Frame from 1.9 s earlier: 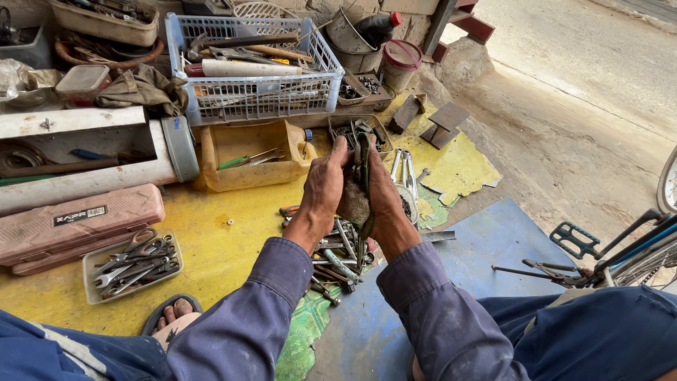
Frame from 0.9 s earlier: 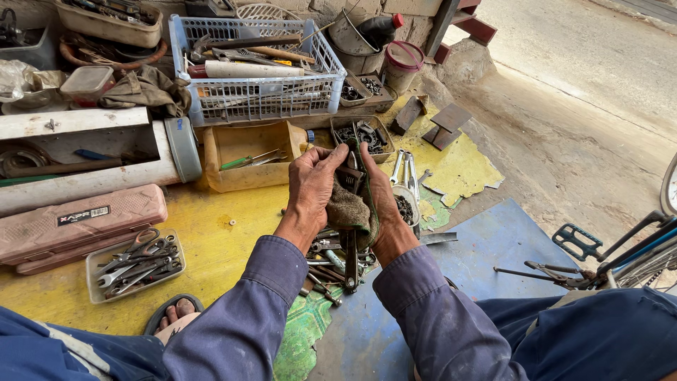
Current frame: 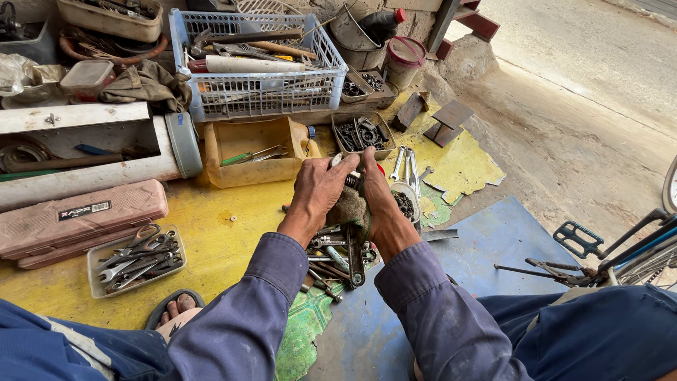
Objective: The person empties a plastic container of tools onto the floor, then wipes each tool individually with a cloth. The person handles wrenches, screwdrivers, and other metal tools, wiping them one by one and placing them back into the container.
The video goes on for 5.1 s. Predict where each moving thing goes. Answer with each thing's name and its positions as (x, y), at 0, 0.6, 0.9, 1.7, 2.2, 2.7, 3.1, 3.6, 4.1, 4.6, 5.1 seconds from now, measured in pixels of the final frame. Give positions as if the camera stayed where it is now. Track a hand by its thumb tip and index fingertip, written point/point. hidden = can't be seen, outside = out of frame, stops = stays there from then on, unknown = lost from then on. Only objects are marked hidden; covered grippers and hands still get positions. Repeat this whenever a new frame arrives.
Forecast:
dirty olive cloth: (350, 210) (303, 207) (303, 215) (364, 197) (347, 205) (353, 211) (384, 224) (357, 271) (350, 202) (363, 200) (366, 182)
adjustable wrench: (352, 220) (282, 170) (268, 176) (330, 167) (304, 165) (259, 147) (273, 145) (270, 152) stops
light blue metal tool: (336, 259) (336, 259) (336, 259) (336, 259) (336, 259) (336, 259) (336, 259) (338, 252) (343, 180) (339, 158) (361, 157)
left hand: (353, 156)/(354, 170) (275, 150)/(273, 170) (233, 140)/(239, 152) (308, 160)/(311, 164) (262, 177)/(265, 180) (224, 146)/(232, 153) (231, 144)/(237, 150) (305, 201)/(308, 207) (333, 195)/(340, 201) (336, 180)/(338, 188) (355, 181)/(345, 184)
right hand: (369, 147)/(338, 165) (293, 187)/(291, 206) (292, 196)/(289, 215) (379, 168)/(371, 171) (359, 185)/(350, 187) (366, 191)/(359, 194) (393, 205)/(387, 204) (334, 268)/(351, 270) (342, 192)/(337, 202) (371, 171)/(361, 190) (370, 166)/(362, 162)

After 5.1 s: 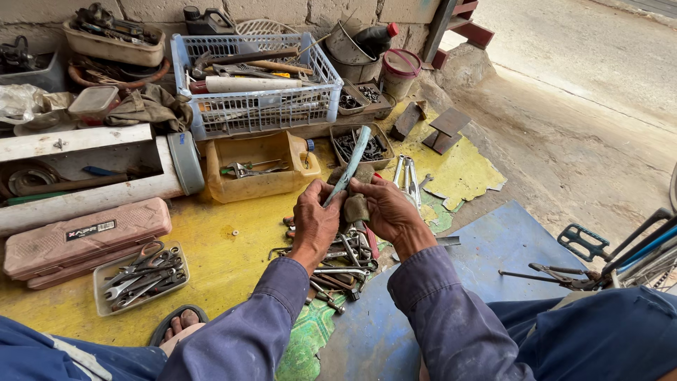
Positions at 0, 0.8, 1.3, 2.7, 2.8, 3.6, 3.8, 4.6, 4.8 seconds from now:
dirty olive cloth: (355, 194) (374, 207) (405, 196) (363, 211) (364, 216) (323, 224) (312, 245) (333, 179) (333, 169)
light blue metal tool: (348, 169) (393, 196) (376, 203) (378, 157) (374, 161) (317, 189) (296, 181) (295, 192) (320, 208)
left hand: (344, 193)/(336, 196) (364, 210)/(362, 221) (344, 208)/(340, 215) (351, 192)/(347, 199) (349, 198)/(345, 200) (307, 164)/(318, 168) (279, 157)/(293, 156) (288, 165)/(307, 173) (317, 175)/(330, 182)
right hand: (358, 177)/(351, 174) (375, 167)/(365, 179) (418, 159)/(416, 169) (355, 167)/(347, 186) (349, 171)/(344, 184) (319, 179)/(311, 203) (315, 175)/(303, 194) (336, 172)/(332, 168) (333, 172)/(334, 154)

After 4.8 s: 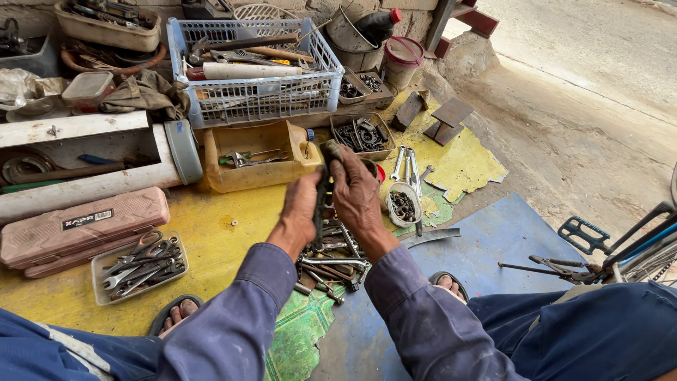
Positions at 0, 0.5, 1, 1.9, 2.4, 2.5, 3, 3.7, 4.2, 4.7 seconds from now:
dirty olive cloth: (334, 159) (311, 181) (294, 200) (289, 185) (296, 189) (305, 189) (323, 184) (335, 198) (296, 230) (296, 215)
light blue metal tool: (320, 199) (287, 162) (270, 169) (272, 164) (283, 168) (293, 165) (314, 169) (330, 196) (278, 196) (281, 178)
left hand: (317, 165)/(331, 173) (282, 152)/(294, 152) (263, 145)/(267, 144) (270, 151)/(264, 153) (288, 160)/(279, 162) (303, 164)/(293, 165) (313, 167)/(323, 179) (331, 196)/(338, 206) (276, 180)/(276, 184) (229, 178)/(245, 188)
right hand: (334, 162)/(335, 144) (290, 197)/(282, 179) (298, 199)/(292, 183) (292, 195)/(285, 174) (301, 198)/(293, 186) (308, 194)/(302, 181) (318, 188)/(320, 176) (340, 185)/(329, 197) (293, 212)/(288, 225) (292, 183)/(291, 189)

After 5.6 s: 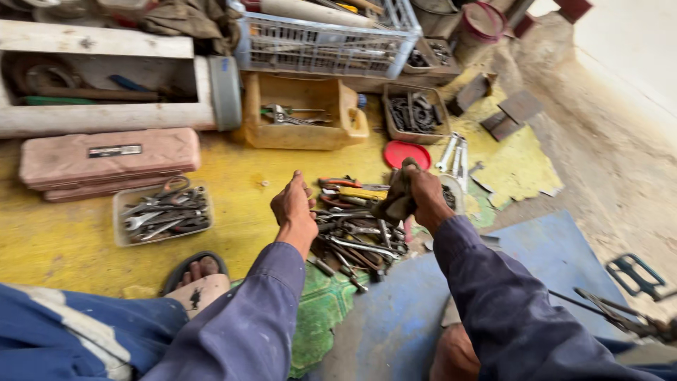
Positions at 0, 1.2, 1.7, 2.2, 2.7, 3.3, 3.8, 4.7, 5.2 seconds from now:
dirty olive cloth: (398, 197) (425, 232) (426, 197) (407, 149) (455, 146) (406, 148) (507, 138) (377, 199) (408, 194)
thin dark metal rod: hidden (366, 187) (366, 171) (412, 179) (440, 185) (434, 143) (472, 188) (357, 134) (300, 103)
left hand: (297, 172)/(306, 184) (351, 206)/(353, 211) (371, 158)/(374, 167) (416, 178)/(415, 188) (420, 203)/(422, 217) (421, 174)/(416, 193) (440, 207)/(432, 220) (367, 138)/(361, 153) (298, 88)/(304, 93)
right hand: (406, 170)/(397, 176) (401, 224)/(401, 221) (443, 162)/(422, 174) (441, 133)/(426, 131) (495, 128)/(487, 128) (428, 140)/(420, 141) (546, 129)/(533, 128) (376, 179)/(371, 173) (412, 171)/(400, 173)

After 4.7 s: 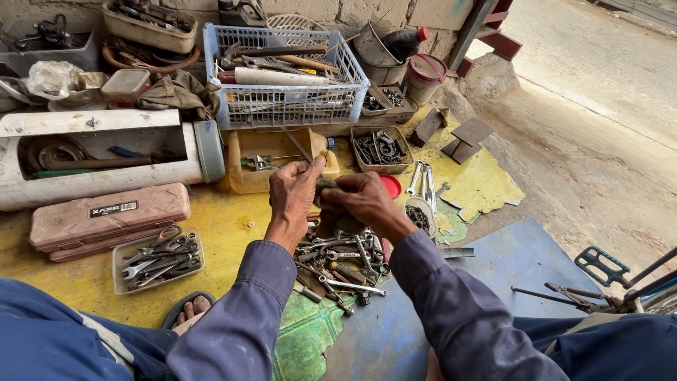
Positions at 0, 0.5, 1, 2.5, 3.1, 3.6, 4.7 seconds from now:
dirty olive cloth: (334, 210) (356, 200) (331, 200) (343, 200) (343, 201) (355, 199) (352, 199)
thin dark metal rod: (310, 160) (261, 141) (284, 143) (327, 160) (304, 155) (271, 150) (282, 156)
left hand: (317, 161)/(316, 174) (258, 131)/(264, 134) (290, 142)/(296, 144) (325, 157)/(331, 160) (315, 152)/(320, 162) (276, 140)/(287, 148) (284, 146)/(295, 151)
right hand: (330, 192)/(327, 190) (354, 181)/(347, 185) (338, 176)/(327, 183) (340, 170)/(331, 170) (335, 180)/(330, 181) (349, 177)/(344, 178) (354, 173)/(347, 173)

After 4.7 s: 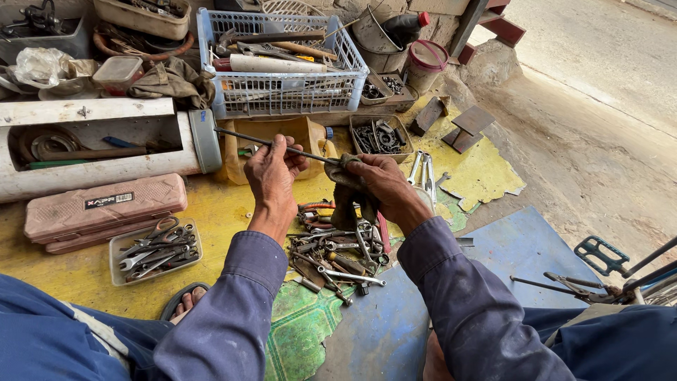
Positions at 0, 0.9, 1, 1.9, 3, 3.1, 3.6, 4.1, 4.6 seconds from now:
dirty olive cloth: (349, 190) (357, 195) (357, 194) (364, 203) (370, 212) (370, 213) (380, 210) (400, 214) (396, 226)
thin dark metal rod: (277, 146) (291, 156) (291, 156) (265, 171) (270, 148) (269, 150) (265, 150) stops
left hand: (278, 136)/(290, 141) (296, 145)/(304, 156) (297, 146)/(303, 157) (265, 167)/(271, 170) (270, 145)/(276, 148) (267, 143)/(278, 146) (260, 139)/(269, 143) (342, 207)/(341, 204) (339, 231)/(342, 226)
right hand: (351, 163)/(343, 164) (357, 165)/(352, 167) (357, 164)/(352, 163) (373, 176)/(370, 181) (376, 186)/(372, 189) (376, 187)/(372, 190) (391, 185)/(386, 187) (411, 192)/(408, 194) (407, 203)/(405, 207)

